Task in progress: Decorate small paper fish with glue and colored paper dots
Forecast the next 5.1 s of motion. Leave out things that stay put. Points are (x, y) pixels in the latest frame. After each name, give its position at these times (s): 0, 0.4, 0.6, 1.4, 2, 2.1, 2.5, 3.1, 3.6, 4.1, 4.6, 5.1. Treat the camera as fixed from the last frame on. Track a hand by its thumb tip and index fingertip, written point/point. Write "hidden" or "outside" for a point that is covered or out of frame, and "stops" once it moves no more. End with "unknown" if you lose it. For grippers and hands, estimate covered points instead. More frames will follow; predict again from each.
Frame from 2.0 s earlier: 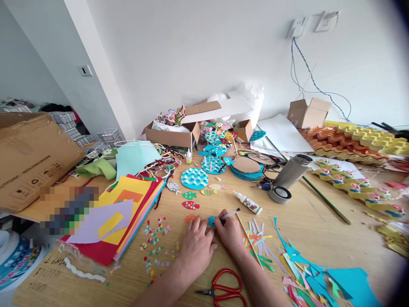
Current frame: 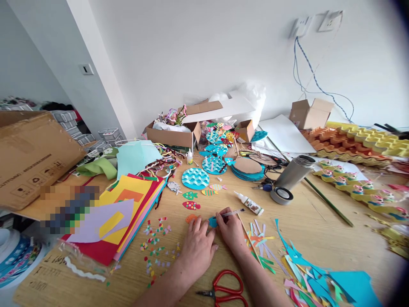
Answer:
clear pen with black ends: (229, 213) (229, 214) (228, 214) (233, 217) (234, 225) stops

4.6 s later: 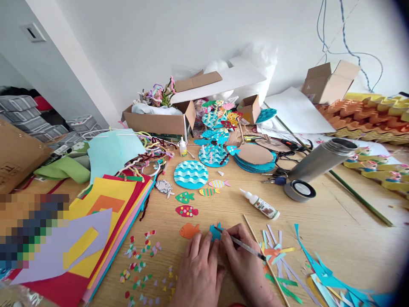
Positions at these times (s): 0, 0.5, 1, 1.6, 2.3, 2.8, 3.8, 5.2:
clear pen with black ends: (240, 243) (239, 243) (238, 243) (238, 244) (237, 244) (237, 244) (243, 243) (246, 228)
right hand: (223, 231)/(225, 241) (222, 230)/(224, 241) (221, 231)/(223, 242) (220, 231)/(223, 242) (220, 231)/(222, 242) (220, 232)/(222, 242) (223, 230)/(225, 237) (233, 226)/(236, 234)

